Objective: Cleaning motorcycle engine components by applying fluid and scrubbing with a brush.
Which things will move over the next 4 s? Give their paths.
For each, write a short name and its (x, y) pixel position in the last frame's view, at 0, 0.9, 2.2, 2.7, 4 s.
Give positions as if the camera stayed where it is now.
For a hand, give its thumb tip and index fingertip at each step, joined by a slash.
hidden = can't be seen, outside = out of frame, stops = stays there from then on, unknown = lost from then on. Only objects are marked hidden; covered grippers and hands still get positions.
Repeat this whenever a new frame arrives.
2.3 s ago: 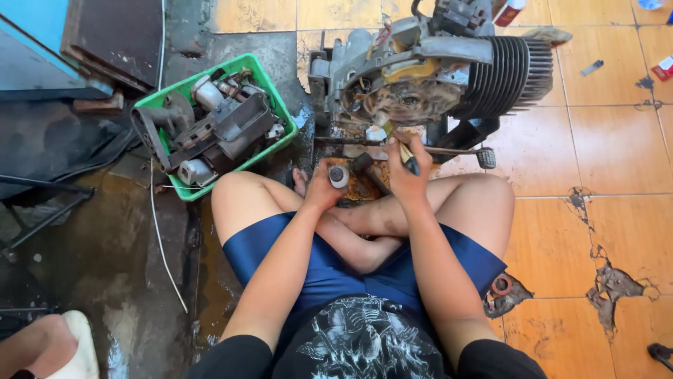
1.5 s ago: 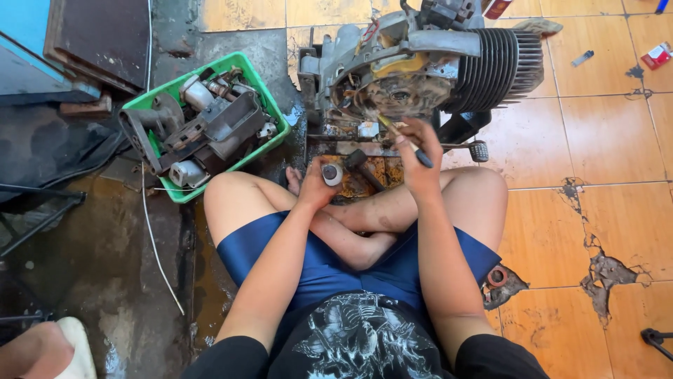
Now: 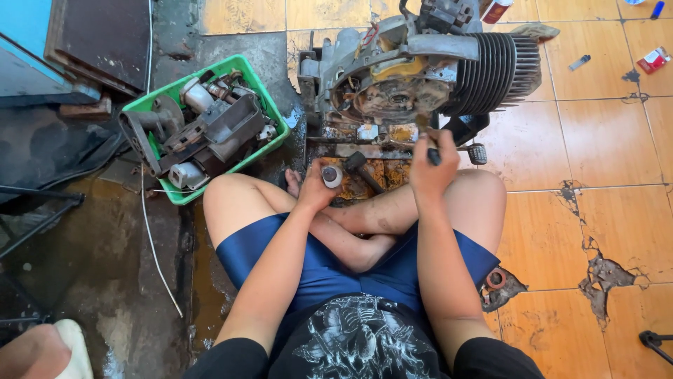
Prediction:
paintbrush with black-tipped handle: (427, 134) (438, 134) (420, 144) (396, 144) (399, 143)
right hand: (426, 138)/(423, 137) (433, 142)/(434, 141) (422, 140)/(416, 141) (394, 143)/(390, 148) (394, 143)/(392, 145)

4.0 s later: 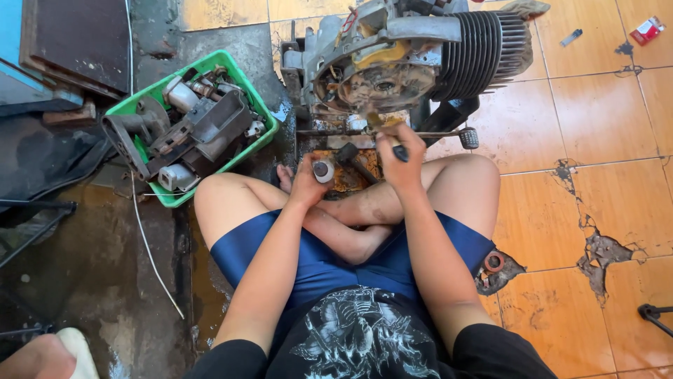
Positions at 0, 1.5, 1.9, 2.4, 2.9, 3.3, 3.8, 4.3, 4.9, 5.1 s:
paintbrush with black-tipped handle: (386, 133) (477, 118) (475, 126) (460, 130) (464, 145) (462, 147) (461, 149) hidden hidden hidden
clear plastic bottle with dark cap: (322, 172) (324, 169) (328, 161) (412, 178) (427, 139) (450, 160) (433, 151) (477, 138) (517, 136) (498, 141)
left hand: (334, 180)/(317, 159) (335, 177)/(319, 157) (343, 170)/(326, 143) (420, 125)/(438, 148) (446, 101)/(453, 89) (488, 121)/(477, 133) (468, 108)/(462, 123) (501, 87)/(505, 81) (518, 75)/(482, 93) (506, 82)/(497, 96)
right hand: (381, 133)/(380, 135) (478, 121)/(477, 127) (478, 127)/(476, 131) (462, 139)/(463, 136) (459, 143)/(462, 137) (460, 143)/(462, 144) (460, 141)/(465, 138) (459, 137)/(462, 139) (473, 136)/(476, 138) (480, 134)/(486, 136)

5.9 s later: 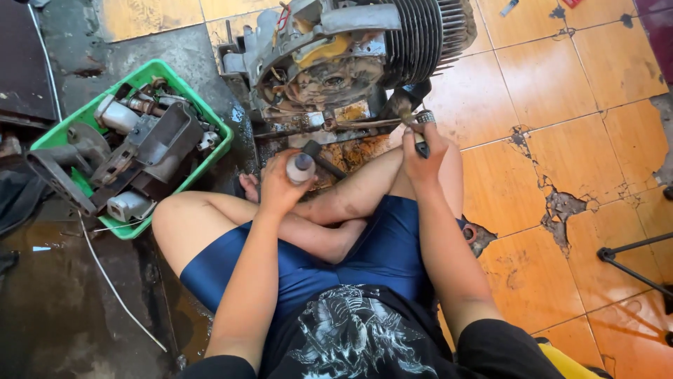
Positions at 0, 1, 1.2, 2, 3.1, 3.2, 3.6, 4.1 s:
paintbrush with black-tipped handle: (412, 126) (424, 77) (400, 127) (414, 105) (406, 109) (397, 113) (408, 104) (404, 110)
clear plastic bottle with dark cap: (301, 169) (291, 172) stops
left hand: (315, 180)/(298, 151) (307, 180)/(285, 162) stops
right hand: (411, 129)/(412, 132) (423, 87)/(421, 89) (400, 131)/(400, 135) (409, 112)/(408, 109) (400, 113)/(397, 114) (391, 126)/(390, 128) (403, 120)/(403, 116) (400, 123)/(398, 121)

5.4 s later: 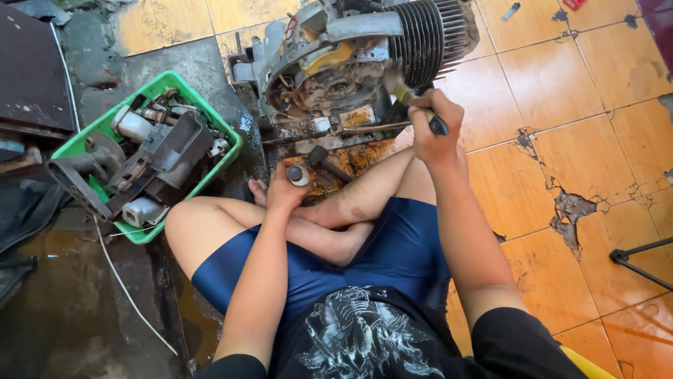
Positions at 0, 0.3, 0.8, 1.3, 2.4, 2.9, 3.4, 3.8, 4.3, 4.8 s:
paintbrush with black-tipped handle: (414, 103) (457, 36) (433, 113) (430, 124) (469, 35) (445, 71) (425, 41) (413, 126) (411, 125) (441, 114)
right hand: (416, 107)/(416, 106) (455, 43)/(452, 39) (434, 114)/(435, 119) (429, 127)/(430, 129) (474, 25)/(472, 29) (446, 69)/(458, 79) (421, 43)/(424, 53) (413, 131)/(412, 130) (415, 128)/(414, 126) (456, 114)/(451, 112)

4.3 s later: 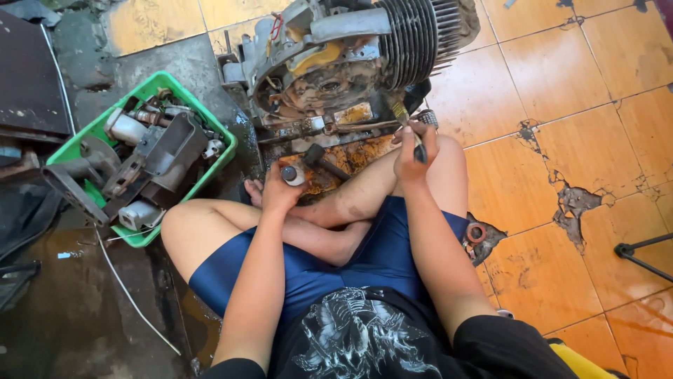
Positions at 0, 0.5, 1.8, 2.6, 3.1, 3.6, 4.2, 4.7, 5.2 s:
paintbrush with black-tipped handle: (406, 125) (437, 112) (451, 107) (408, 127) (385, 130) (383, 129) (387, 129) (394, 127) (400, 128)
right hand: (410, 128)/(410, 126) (453, 112)/(448, 110) (468, 120)/(466, 114) (414, 127)/(416, 127) (381, 132)/(381, 132) (381, 132)/(380, 133) (385, 132)/(386, 135) (392, 129)/(391, 131) (401, 128)/(398, 129)

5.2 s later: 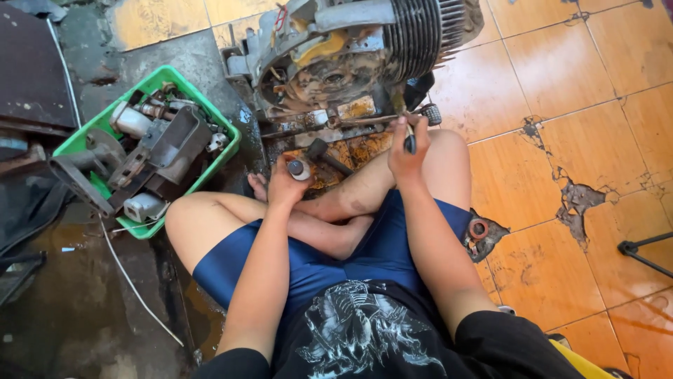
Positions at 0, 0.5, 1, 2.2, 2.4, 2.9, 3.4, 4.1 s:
paintbrush with black-tipped handle: (404, 119) (406, 123) (406, 123) (407, 124) (407, 124) (408, 123) (410, 123) (318, 125)
clear plastic bottle with dark cap: (299, 169) (302, 162) (318, 181) (309, 175) (310, 173) (322, 171) (356, 164) (273, 160)
left hand: (314, 176)/(292, 161) (307, 157)/(282, 139) (309, 143)/(328, 153) (308, 136)/(306, 147) (308, 131)/(305, 145) (317, 129)/(312, 140) (366, 124)/(363, 142) (294, 160)/(263, 146)
right hand: (405, 119)/(402, 120) (408, 129)/(408, 125) (408, 129)/(409, 124) (409, 129)/(409, 122) (410, 128)/(409, 123) (410, 128)/(409, 123) (413, 129)/(413, 124) (316, 128)/(316, 133)

